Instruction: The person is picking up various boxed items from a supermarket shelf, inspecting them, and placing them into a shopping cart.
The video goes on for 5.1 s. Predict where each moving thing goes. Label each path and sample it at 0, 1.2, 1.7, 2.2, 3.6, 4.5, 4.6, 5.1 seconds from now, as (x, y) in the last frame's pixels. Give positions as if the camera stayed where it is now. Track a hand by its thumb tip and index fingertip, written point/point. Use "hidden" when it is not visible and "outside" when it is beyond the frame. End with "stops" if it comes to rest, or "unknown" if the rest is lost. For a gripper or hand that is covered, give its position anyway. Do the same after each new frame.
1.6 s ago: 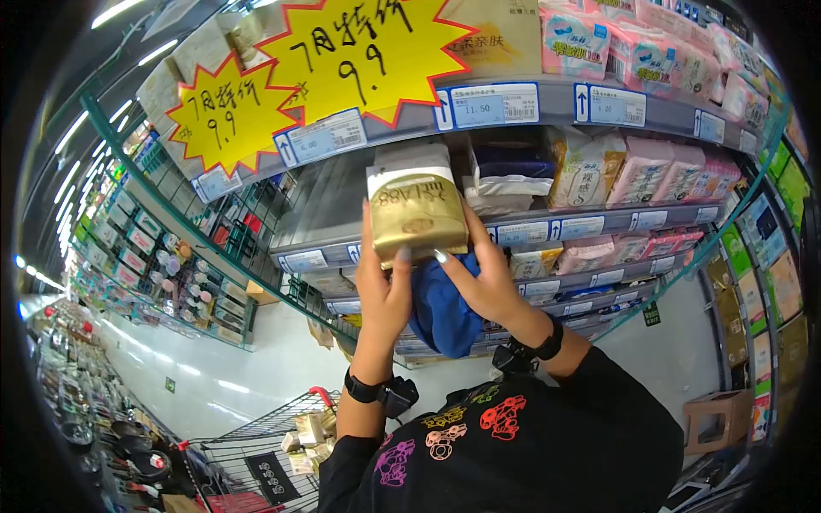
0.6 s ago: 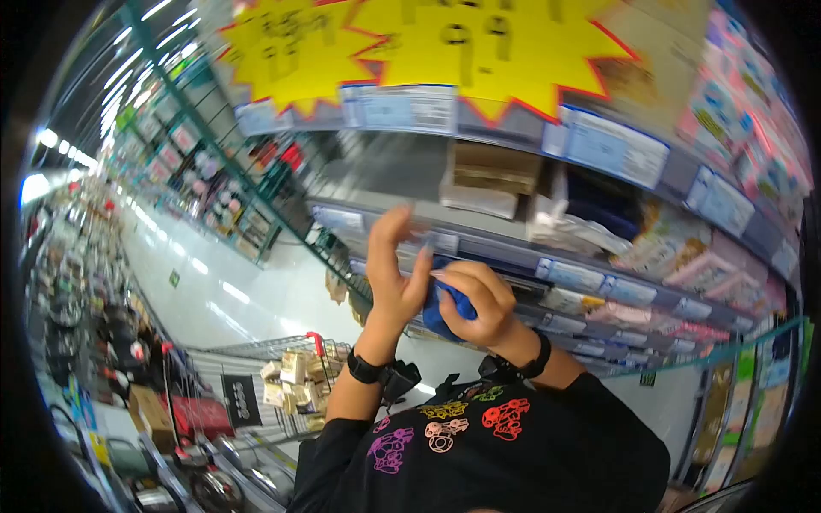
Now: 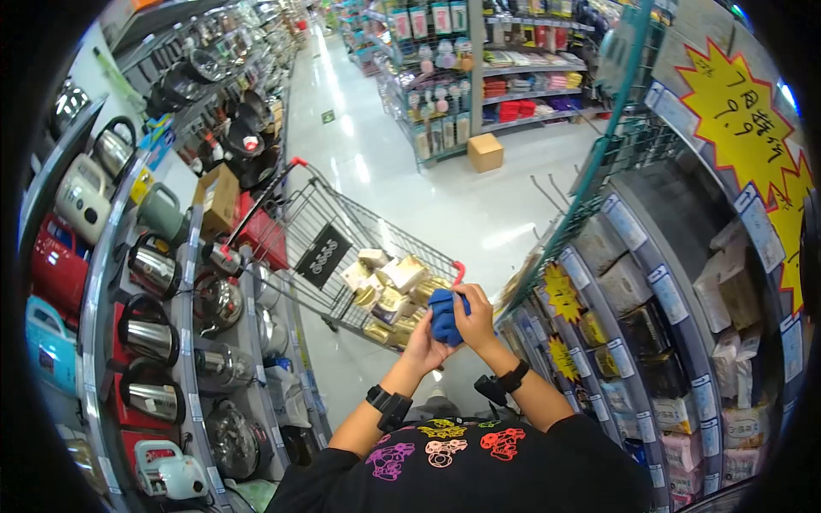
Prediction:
blue cloth: (445, 317) (403, 361) (424, 374) (424, 340) (417, 298) (548, 472) (556, 496) outside
gold and white sanitary pad pack: hidden hidden hidden hidden hidden (537, 383) (544, 404) (586, 442)
left hand: (432, 311)/(454, 309) (407, 366)/(399, 359) (429, 386)/(419, 375) (410, 335)/(413, 348) (418, 300)/(421, 301) (514, 385)/(535, 381) (524, 398)/(546, 396) (573, 444)/(590, 431)
right hand: (459, 299)/(456, 291) (408, 379)/(411, 352) (430, 388)/(432, 363) (416, 341)/(421, 331) (414, 308)/(429, 293) (550, 471)/(580, 456) (560, 494)/(590, 483) outside/(579, 510)

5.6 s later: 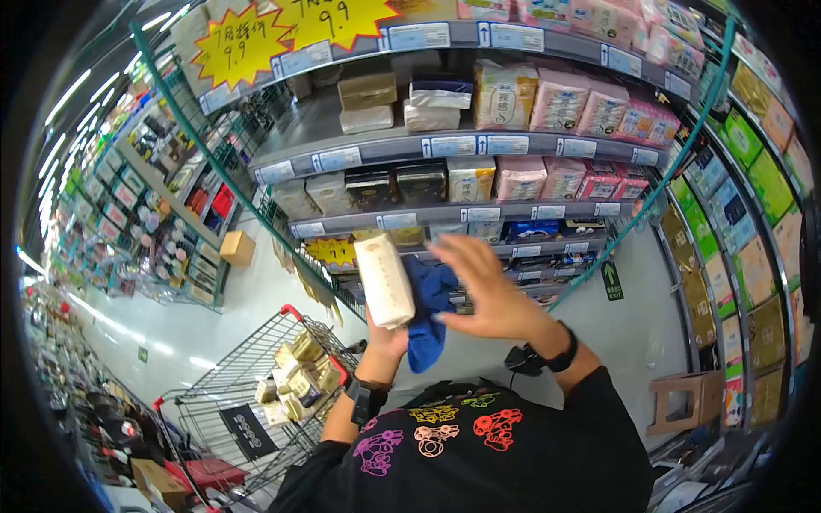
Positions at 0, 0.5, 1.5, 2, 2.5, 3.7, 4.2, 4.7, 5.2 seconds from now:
blue cloth: (428, 312) (443, 318) (447, 329) (442, 349) (433, 355) stops
gold and white sanitary pad pack: (384, 280) (404, 281) (414, 293) (414, 297) (411, 298) stops
left hand: (375, 286)/(409, 266) (391, 282)/(424, 269) (390, 297)/(426, 279) (392, 305)/(427, 286) (394, 308)/(424, 288) (395, 309)/(425, 291) stops
right hand: (449, 314)/(443, 251) (594, 509)/outside (691, 486)/(728, 464) (724, 454)/(754, 445) unknown

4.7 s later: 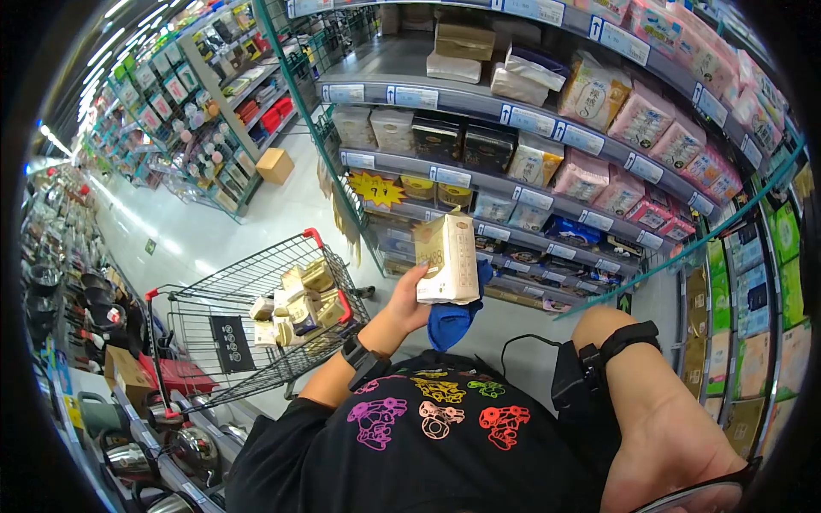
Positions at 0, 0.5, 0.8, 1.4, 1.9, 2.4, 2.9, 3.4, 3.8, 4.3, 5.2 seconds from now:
blue cloth: (453, 319) (453, 319) (453, 318) (454, 318) (454, 317) (451, 314) (447, 310) (444, 282) (434, 283) (458, 264) (424, 350)
gold and white sanitary pad pack: (448, 259) (447, 259) (447, 259) (447, 259) (447, 260) (439, 256) (431, 253) (405, 240) (393, 246) (411, 268) (387, 279)

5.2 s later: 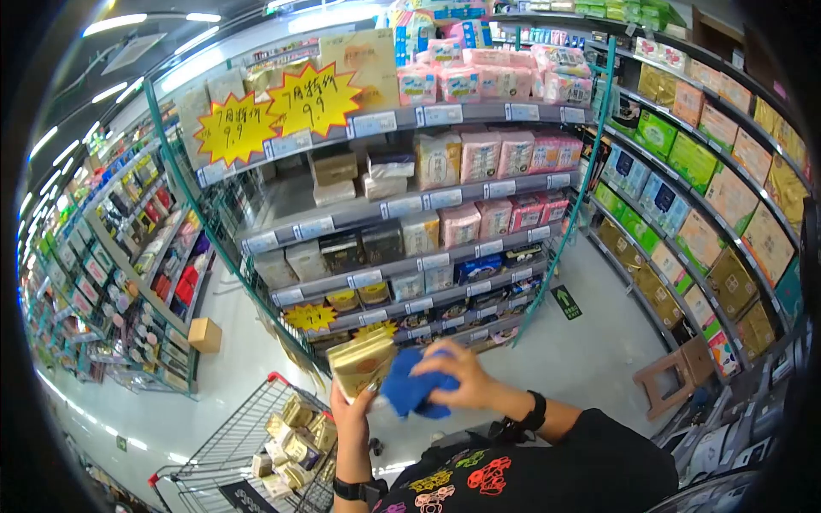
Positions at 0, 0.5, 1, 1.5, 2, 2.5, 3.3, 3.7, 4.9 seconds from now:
blue cloth: (416, 382) (422, 384) (366, 375) (304, 290) (273, 251) (291, 251) (304, 346) (320, 430) (341, 425)
gold and white sanitary pad pack: (362, 364) (385, 402) (366, 410) (342, 305) (298, 227) (290, 208) stops
left hand: (372, 387)/(356, 366) (383, 414)/(373, 398) (347, 419)/(363, 389) (340, 318)/(316, 302) (293, 259)/(267, 242) (295, 249)/(272, 225) (294, 347)/(295, 343) (308, 438)/(314, 444) (336, 446)/(341, 458)
right hand: (433, 391)/(420, 370) (432, 387)/(419, 367) (377, 397)/(368, 372) (344, 317)/(344, 285) (311, 221)/(305, 221) (308, 198)/(298, 202) (305, 354)/(289, 332) (324, 430)/(305, 425) (336, 426)/(324, 418)

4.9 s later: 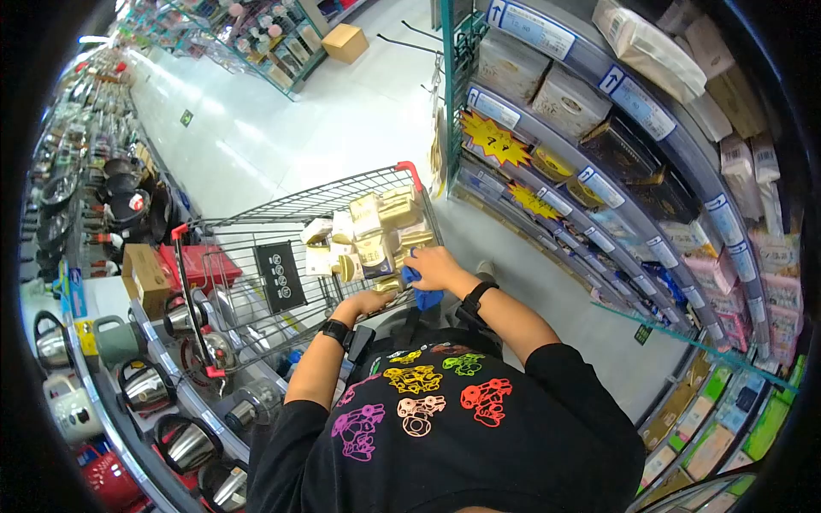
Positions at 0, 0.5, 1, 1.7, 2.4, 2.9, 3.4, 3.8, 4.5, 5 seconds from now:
blue cloth: (421, 287) (375, 291) (368, 289) (429, 311) (607, 261) (616, 221) (630, 239) (634, 260) (541, 261) (459, 270)
gold and purple sanitary pad pack: (386, 289) hidden hidden (406, 227) (484, 231) (544, 215) (571, 232) (575, 237) (405, 246) (406, 279)
left hand: (396, 296)/(389, 301) (362, 275)/(370, 280) (354, 263)/(361, 273) (388, 223)/(408, 220) (474, 215)/(487, 206) (545, 223)/(550, 203) (571, 237)/(574, 212) (577, 239)/(581, 212) (420, 249)/(390, 230) (414, 286)/(401, 270)
right hand: (415, 283)/(410, 264) (374, 270)/(379, 254) (366, 276)/(370, 275) (426, 309)/(414, 253) (604, 275)/(613, 231) (597, 264)/(619, 205) (614, 263)/(632, 219) (624, 278)/(637, 252) (539, 269)/(523, 224) (465, 276)/(432, 244)

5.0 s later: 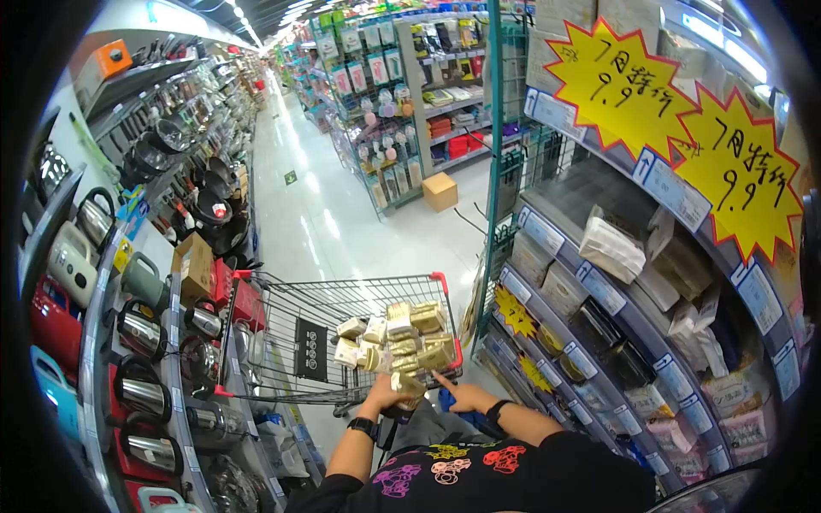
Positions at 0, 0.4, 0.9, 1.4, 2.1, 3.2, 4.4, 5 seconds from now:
blue cloth: (449, 400) (448, 402) (437, 392) (447, 363) (553, 381) (511, 320) (430, 370) (426, 391)
gold and purple sanitary pad pack: (405, 390) (395, 394) (389, 378) (415, 355) (502, 398) (547, 357) (496, 377) (496, 388)
left hand: (409, 397)/(405, 382) (397, 395)/(392, 385) (392, 377)/(388, 366) (417, 351)/(423, 346) (494, 378)/(522, 375) (510, 331)/(500, 333) (422, 343)/(422, 356) (433, 369)/(425, 373)
right hand: (453, 407)/(437, 372) (439, 402)/(432, 372) (430, 390)/(430, 354) (442, 360)/(453, 349) (536, 394)/(552, 379) (547, 371)/(562, 347) (486, 395)/(524, 372) (487, 409)/(531, 378)

